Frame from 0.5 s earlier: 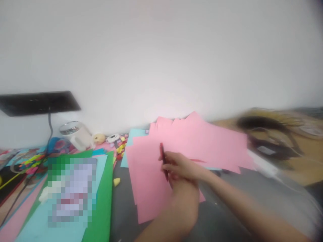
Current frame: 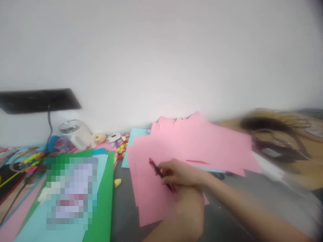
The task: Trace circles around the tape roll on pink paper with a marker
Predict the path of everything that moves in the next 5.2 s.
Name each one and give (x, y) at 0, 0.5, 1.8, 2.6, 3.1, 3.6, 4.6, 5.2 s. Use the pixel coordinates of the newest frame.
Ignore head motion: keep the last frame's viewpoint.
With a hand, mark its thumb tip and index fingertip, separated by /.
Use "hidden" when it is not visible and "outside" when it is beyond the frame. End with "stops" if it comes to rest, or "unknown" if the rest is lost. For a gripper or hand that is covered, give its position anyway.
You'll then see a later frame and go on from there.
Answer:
red and black marker: (161, 175) (161, 168) (184, 146) hidden hidden (216, 119) (187, 204) (182, 151)
thin tape roll: hidden hidden (186, 189) (143, 163) (148, 168) (142, 165) (144, 167) (144, 169)
pink paper sheet: (159, 178) (159, 178) (165, 175) hidden hidden (211, 144) (214, 148) (214, 148)
pink paper sheet: hidden hidden hidden (170, 187) (170, 187) (170, 187) (168, 198) (167, 196)
right hand: (165, 182)/(163, 180) (161, 172)/(164, 170) (182, 155)/(188, 157) unknown

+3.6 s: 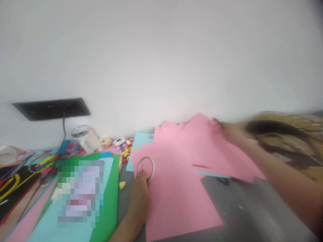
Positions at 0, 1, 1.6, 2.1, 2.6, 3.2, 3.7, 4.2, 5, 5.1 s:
red and black marker: (219, 123) (190, 208) (184, 155) (157, 166) (158, 166) (159, 165) (161, 162) (155, 148) (142, 151) (142, 151)
pink paper sheet: (173, 191) (172, 203) stops
left hand: (145, 182)/(148, 174) (143, 185)/(151, 177) (143, 190)/(151, 179) (142, 187)/(147, 180) (150, 188)/(154, 176) (148, 179)/(149, 168) (147, 176)/(150, 166) stops
right hand: (217, 126)/(214, 124) (199, 206)/(181, 200) (182, 148)/(172, 157) (153, 168)/(149, 162) (155, 166)/(150, 161) (155, 166)/(151, 161) (156, 161)/(153, 157) (150, 148)/(148, 153) (138, 152)/(144, 152) (137, 154)/(144, 153)

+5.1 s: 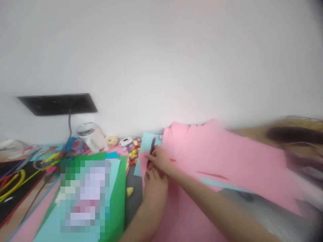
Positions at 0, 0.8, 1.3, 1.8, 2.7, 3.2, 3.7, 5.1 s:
red and black marker: (151, 153) (171, 148) (171, 154) (183, 165) (187, 182) (177, 208) (187, 204) (164, 222)
right hand: (145, 155)/(153, 155) (165, 148)/(169, 150) (167, 155)/(171, 153) (177, 166)/(181, 164) (180, 184)/(178, 181) (170, 207)/(163, 208) (178, 202)/(172, 199) (171, 229)/(160, 223)

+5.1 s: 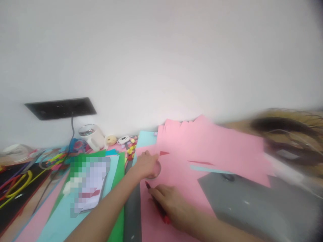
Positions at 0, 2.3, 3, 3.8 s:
red and black marker: (157, 202) (135, 155) (188, 148) (194, 151)
thin tape roll: (152, 168) hidden (151, 168) (176, 164)
pink paper sheet: (175, 197) (175, 197) (172, 192) (172, 187)
left hand: (154, 175)/(157, 160) (156, 173)/(161, 164) (149, 177)/(155, 172) (171, 180)/(178, 170)
right hand: (163, 207)/(154, 203) (132, 158)/(137, 157) (184, 143)/(187, 153) (191, 144)/(195, 155)

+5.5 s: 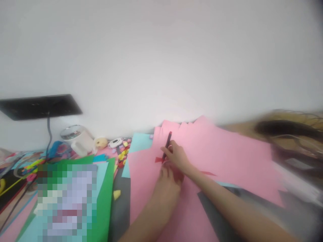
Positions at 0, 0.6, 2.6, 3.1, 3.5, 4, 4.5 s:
red and black marker: (167, 147) (169, 146) (212, 188) (205, 199) (191, 212) (189, 213) (190, 216)
right hand: (163, 147)/(169, 151) (166, 147)/(170, 148) (202, 182)/(196, 180) (197, 193)/(191, 192) (188, 209)/(180, 202) (186, 214)/(175, 205) (189, 216)/(175, 204)

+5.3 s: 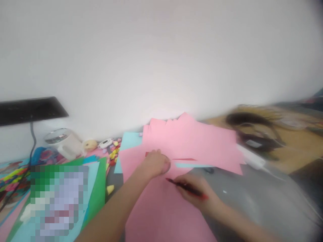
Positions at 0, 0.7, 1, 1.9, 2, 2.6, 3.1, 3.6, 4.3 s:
red and black marker: (187, 188) (141, 154) (139, 159) (187, 141) (201, 157) (192, 228) (197, 218) (203, 168) (182, 150)
thin tape roll: (161, 164) hidden hidden (161, 164) (161, 164) (149, 168) (166, 173) stops
left hand: (160, 166)/(167, 166) (158, 178)/(167, 162) (158, 179)/(163, 164) (159, 173)/(163, 170) (158, 174)/(162, 172) (141, 180)/(148, 182) (159, 190)/(167, 189) (166, 182)/(172, 180) (170, 183)/(173, 179)
right hand: (181, 188)/(175, 185) (145, 160)/(139, 157) (146, 167)/(141, 165) (178, 142)/(181, 146) (189, 158)/(186, 160) outside (193, 233)/(186, 224) (190, 162)/(182, 161) (173, 152)/(171, 157)

